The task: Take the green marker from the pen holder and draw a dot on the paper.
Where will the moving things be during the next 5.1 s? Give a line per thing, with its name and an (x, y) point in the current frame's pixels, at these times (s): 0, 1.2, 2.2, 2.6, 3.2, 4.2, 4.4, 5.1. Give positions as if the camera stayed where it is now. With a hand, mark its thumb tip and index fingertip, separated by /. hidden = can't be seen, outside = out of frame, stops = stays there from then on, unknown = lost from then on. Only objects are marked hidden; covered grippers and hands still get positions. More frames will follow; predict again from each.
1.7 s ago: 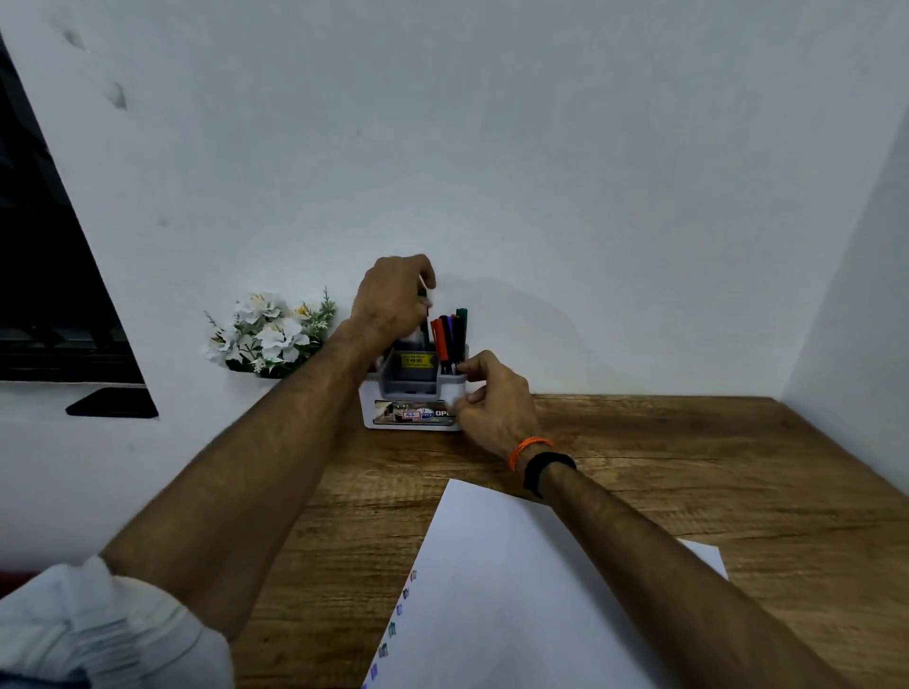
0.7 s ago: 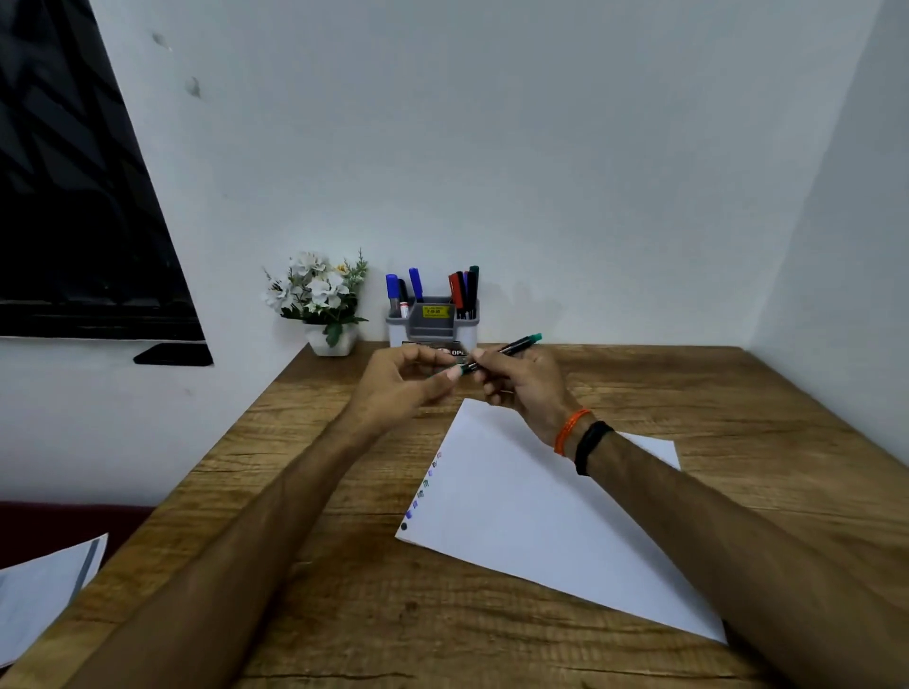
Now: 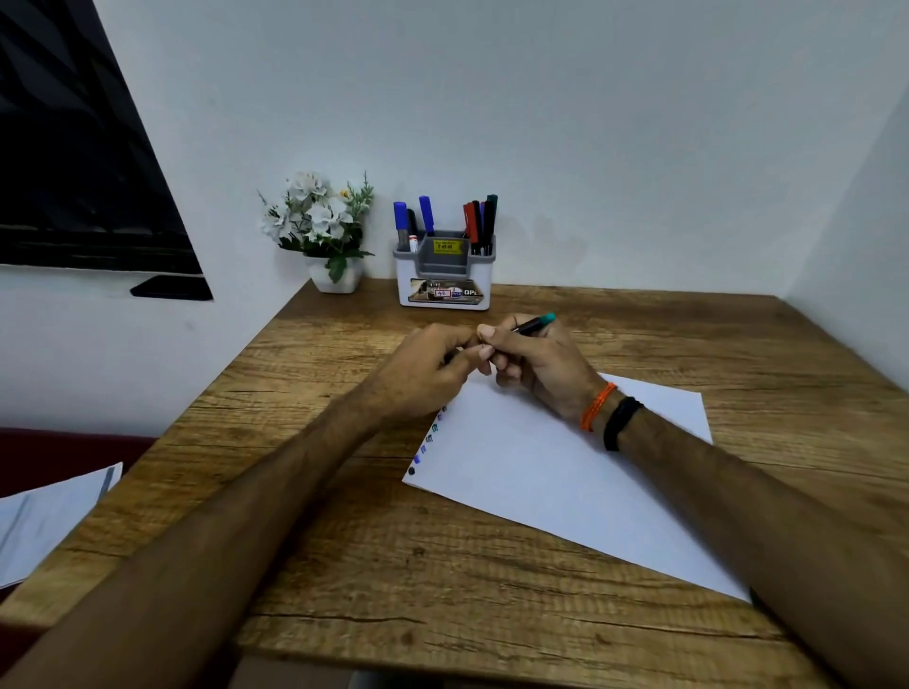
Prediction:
green marker cap: (457, 354) (418, 360) stops
left hand: (486, 344)/(488, 366) (461, 378)/(464, 362) stops
right hand: (479, 330)/(493, 352) (474, 363)/(470, 369) stops

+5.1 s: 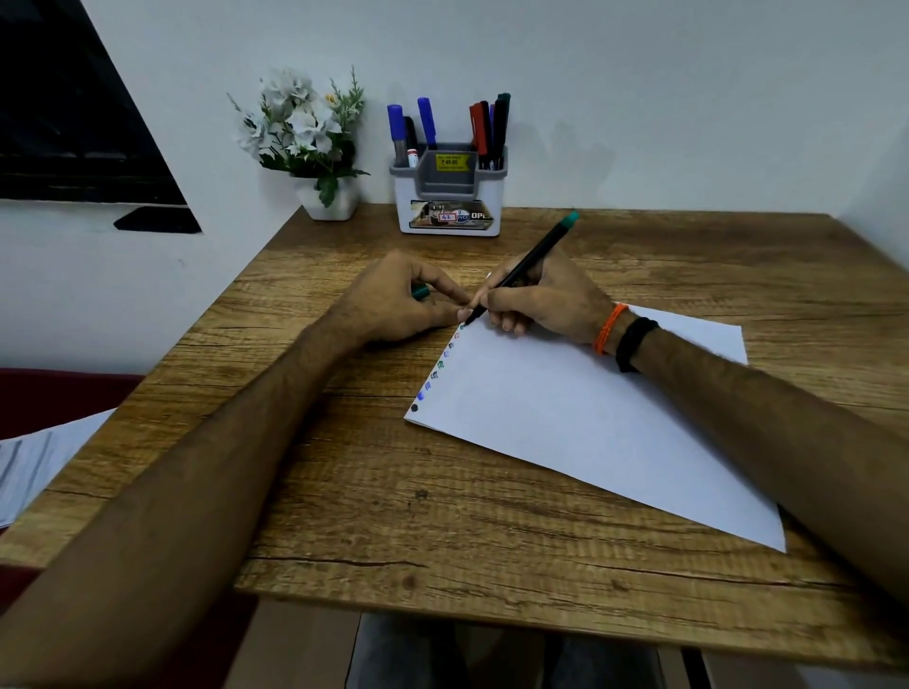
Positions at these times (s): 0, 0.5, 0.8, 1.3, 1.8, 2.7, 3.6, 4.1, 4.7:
green marker: (521, 269) (523, 266) (547, 245) (542, 236) (515, 250) (484, 259) (456, 229) (468, 90) (489, 116)
green marker cap: (420, 291) (420, 291) (418, 287) (422, 256) (436, 263) (424, 261) (413, 177) (452, 23) (483, 74)
left hand: (470, 311)/(473, 295) (469, 310)/(470, 295) (469, 305)/(463, 284) (444, 259)/(459, 248) (462, 265)/(466, 254) (445, 255)/(450, 254) (432, 195)/(423, 179) (470, 36)/(452, 22) (498, 97)/(487, 56)
right hand: (485, 297)/(479, 305) (488, 297)/(481, 304) (500, 263)/(487, 271) (526, 227)/(490, 236) (497, 236)/(495, 244) (495, 245)/(506, 262) (478, 244)/(487, 246) (492, 188)/(517, 160) (489, 196)/(512, 167)

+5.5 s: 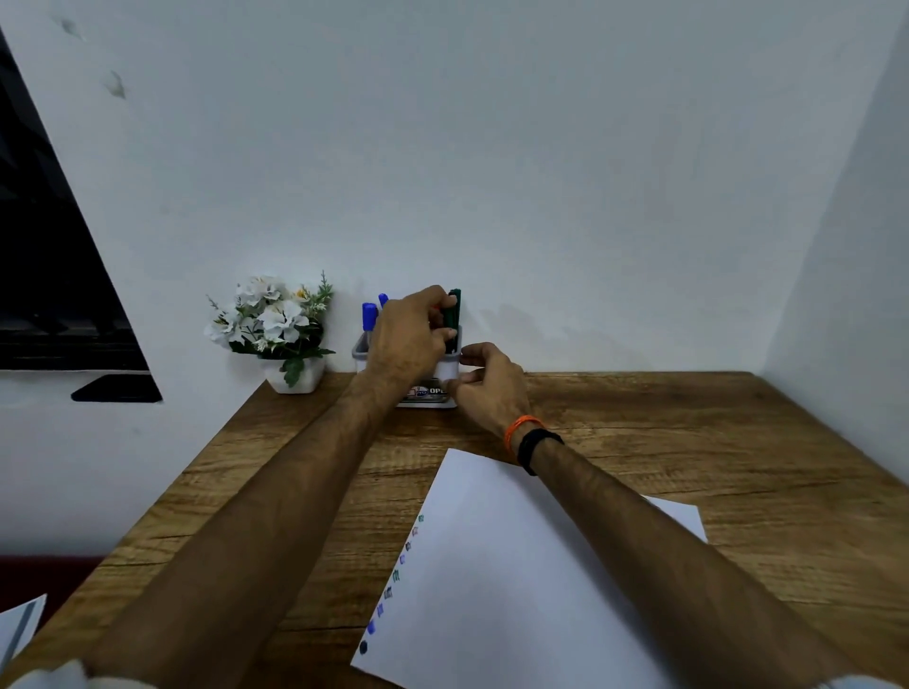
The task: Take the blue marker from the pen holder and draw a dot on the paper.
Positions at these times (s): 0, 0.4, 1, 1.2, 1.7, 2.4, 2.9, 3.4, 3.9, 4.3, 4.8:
blue marker: (384, 300) (384, 300) (384, 300) (387, 308) (387, 268) (474, 398) (476, 444) (475, 454) (475, 453) (487, 457) (483, 462)
blue marker cap: (384, 300) (384, 300) (384, 300) (383, 296) (374, 238) (411, 405) (415, 468) (413, 479) (418, 483) (387, 484) (379, 488)
left hand: (450, 330)/(450, 300) (433, 322)/(427, 283) (396, 288)/(372, 277) (393, 305)/(382, 290) (387, 234)/(376, 218) (411, 398)/(409, 387) (452, 452)/(447, 451) (454, 451)/(457, 464) (461, 448)/(469, 455) (449, 473)/(442, 447) (439, 491)/(422, 467)
right hand: (444, 379)/(465, 348) (442, 369)/(463, 334) (432, 354)/(458, 334) (431, 356)/(457, 335) (429, 358)/(456, 336) (463, 375)/(449, 381) (457, 421)/(458, 443) (449, 429)/(460, 451) (453, 428)/(463, 459) (479, 431)/(453, 433) (447, 461)/(433, 473)

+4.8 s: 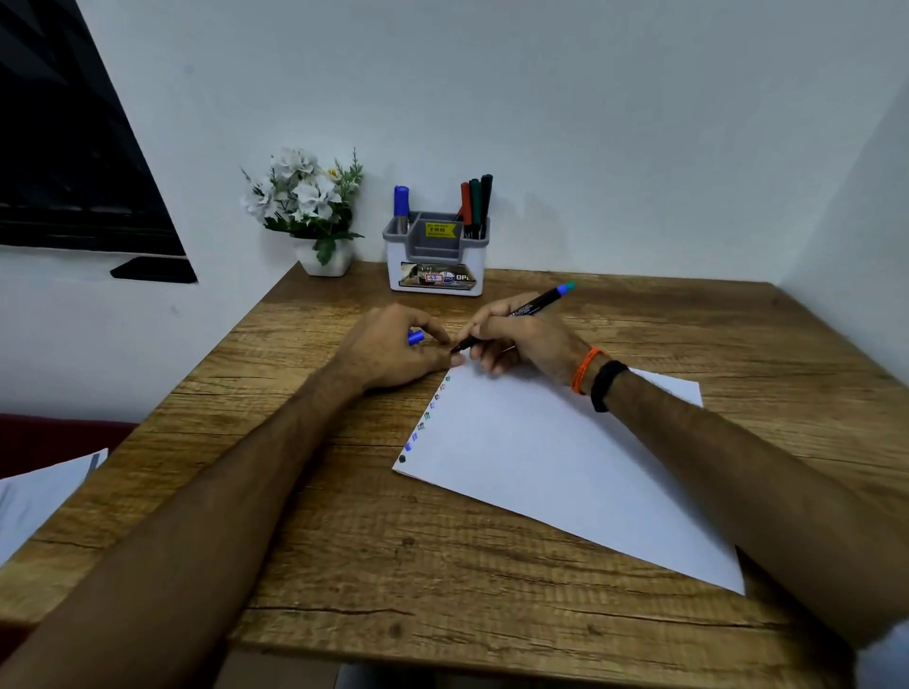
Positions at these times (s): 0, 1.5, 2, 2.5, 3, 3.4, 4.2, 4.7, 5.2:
blue marker: (513, 317) (505, 323) (505, 320) (507, 320) (506, 319) (518, 308) (509, 297) (488, 302) (482, 314)
blue marker cap: (416, 337) (415, 337) (414, 337) (414, 337) (415, 336) (412, 333) (427, 308) (432, 308) (433, 319)
left hand: (465, 355)/(449, 338) (456, 356)/(451, 339) (456, 357)/(451, 337) (457, 356)/(452, 338) (458, 356)/(451, 336) (458, 355)/(446, 333) (442, 308)/(448, 298) (446, 300)/(450, 300) (441, 306)/(447, 314)
right hand: (475, 328)/(461, 337) (465, 352)/(461, 357) (467, 350)/(464, 355) (468, 349)/(466, 353) (470, 349)/(467, 353) (472, 328)/(470, 329) (509, 291)/(488, 293) (495, 286)/(489, 296) (486, 302)/(485, 312)

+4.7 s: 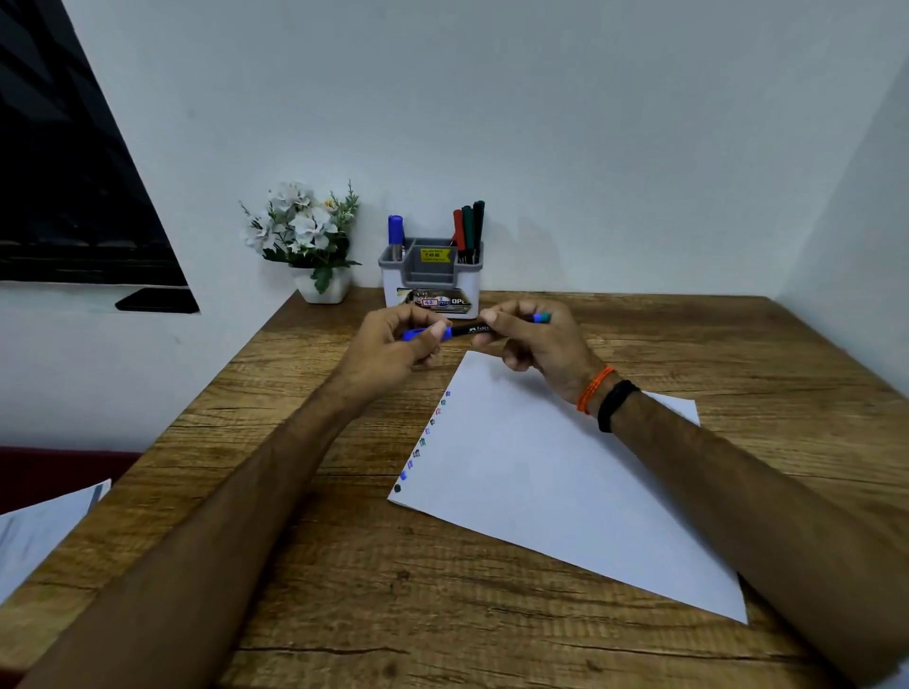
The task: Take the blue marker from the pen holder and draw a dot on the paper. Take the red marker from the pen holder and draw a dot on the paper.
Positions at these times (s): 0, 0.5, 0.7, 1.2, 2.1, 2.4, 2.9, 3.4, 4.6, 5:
blue marker: (481, 327) (476, 339) (467, 326) (430, 265) (461, 210) (458, 213) (467, 238) stops
blue marker cap: (426, 334) (428, 344) (417, 326) (408, 226) (460, 181) (456, 183) (467, 230) stops
red marker: hidden hidden hidden hidden hidden hidden hidden hidden (427, 201) (429, 182)
red marker cap: hidden hidden hidden hidden hidden hidden hidden hidden (426, 174) (402, 151)
left hand: (440, 326)/(444, 326) (435, 332)/(441, 339) (434, 319)/(436, 316) (421, 229)/(409, 222) (472, 197)/(452, 164) (474, 199)/(462, 169) (459, 236)/(465, 200) (442, 204)/(449, 184) (440, 176)/(433, 160) (418, 139)/(402, 125)
right hand: (487, 312)/(482, 321) (480, 327)/(478, 337) (478, 321)/(475, 323) (474, 298)/(485, 292) (468, 288)/(485, 266) (469, 280)/(490, 250) (469, 277)/(487, 248) (461, 265)/(475, 254) (462, 263)/(475, 255) (451, 260)/(481, 250)

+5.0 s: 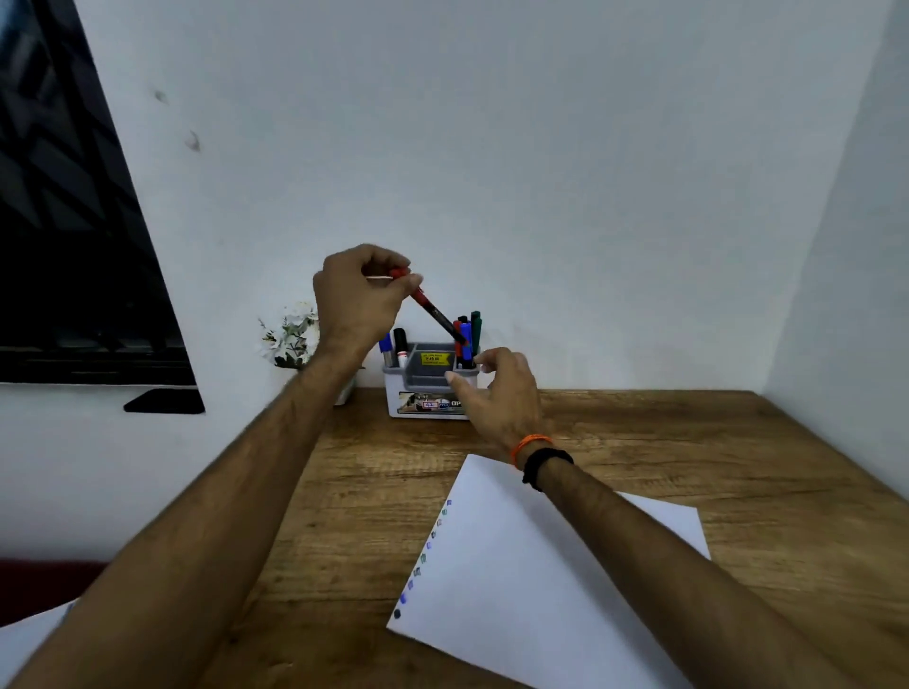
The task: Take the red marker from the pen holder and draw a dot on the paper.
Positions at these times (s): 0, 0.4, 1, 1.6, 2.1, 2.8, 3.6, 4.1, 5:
red marker: (430, 307) (489, 394) (499, 452) (507, 447) (517, 441) (502, 449) stops
red marker cap: (406, 283) (444, 403) (446, 434) (447, 467) (410, 473) (413, 482) stops
left hand: (421, 273)/(407, 262) (434, 402)/(430, 394) (472, 466)/(477, 479) (490, 456)/(486, 476) (457, 494)/(459, 474) (455, 521)/(462, 480) stops
right hand: (451, 371)/(478, 359) (474, 378)/(468, 392) (459, 444)/(468, 465) (470, 440)/(486, 465) (486, 441)/(471, 455) (472, 472)/(465, 477) stops

